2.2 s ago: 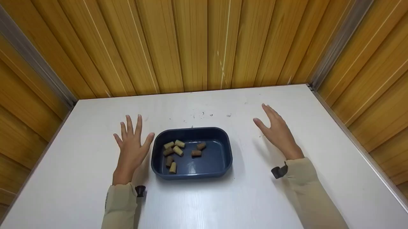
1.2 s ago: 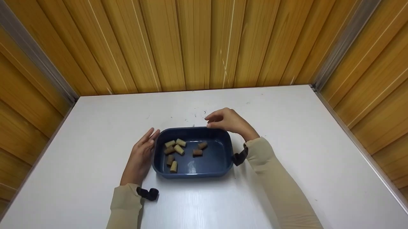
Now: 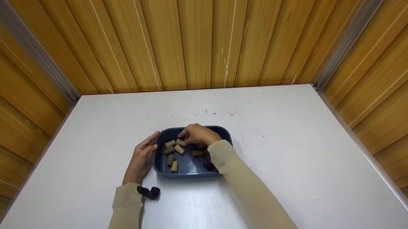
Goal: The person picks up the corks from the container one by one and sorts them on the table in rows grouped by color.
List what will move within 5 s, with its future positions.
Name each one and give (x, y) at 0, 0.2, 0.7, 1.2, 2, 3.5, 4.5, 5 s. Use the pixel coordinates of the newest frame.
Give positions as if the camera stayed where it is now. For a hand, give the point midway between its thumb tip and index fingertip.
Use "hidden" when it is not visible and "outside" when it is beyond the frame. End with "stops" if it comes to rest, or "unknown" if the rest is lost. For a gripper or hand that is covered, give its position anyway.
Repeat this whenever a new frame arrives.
light tan cork: (181, 142) (181, 143) (181, 145) (182, 146) (192, 135) (239, 123) (242, 131) (242, 132)
right hand: (184, 143) (183, 143) (184, 147) (182, 147) (195, 136) (242, 124) (246, 132) (246, 133)

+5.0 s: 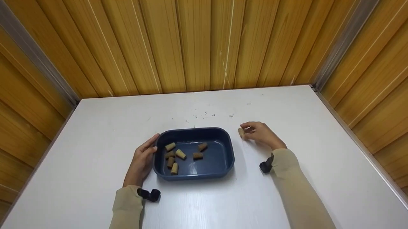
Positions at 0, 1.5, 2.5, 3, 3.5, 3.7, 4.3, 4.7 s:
right hand: (246, 134) (239, 124) (197, 138) (187, 150) (184, 156) (185, 157) (186, 155) (187, 151)

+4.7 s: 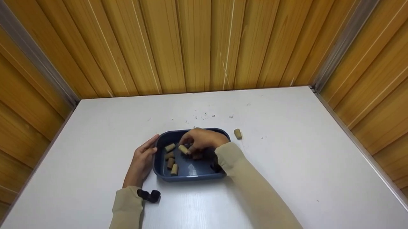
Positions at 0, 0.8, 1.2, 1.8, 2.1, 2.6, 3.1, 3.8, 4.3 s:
light tan cork: (184, 149) (198, 133) (209, 127) (229, 122) (237, 124) (243, 129) (244, 132) stops
right hand: (187, 151) (202, 135) (213, 129) (233, 124) (241, 125) (248, 130) (250, 133) stops

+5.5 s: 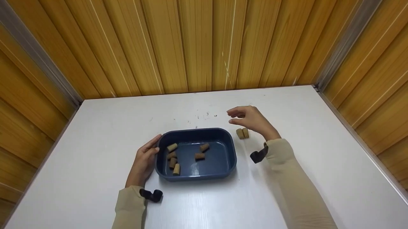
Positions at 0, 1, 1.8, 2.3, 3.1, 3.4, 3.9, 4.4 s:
light tan cork: (172, 147) (172, 147) (172, 147) (173, 148) (180, 152) (182, 150) (186, 142) (197, 136)
right hand: (232, 120) (191, 137) (179, 149) (179, 152) (180, 154) (182, 151) (189, 143) (200, 137)

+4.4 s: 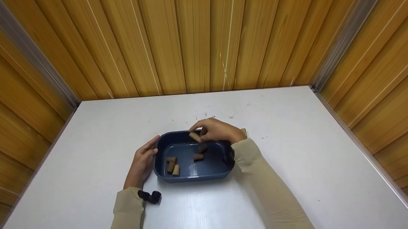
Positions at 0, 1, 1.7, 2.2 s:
light tan cork: (195, 137) (227, 120) (244, 126) (249, 130)
right hand: (198, 138) (230, 122) (248, 127) (253, 131)

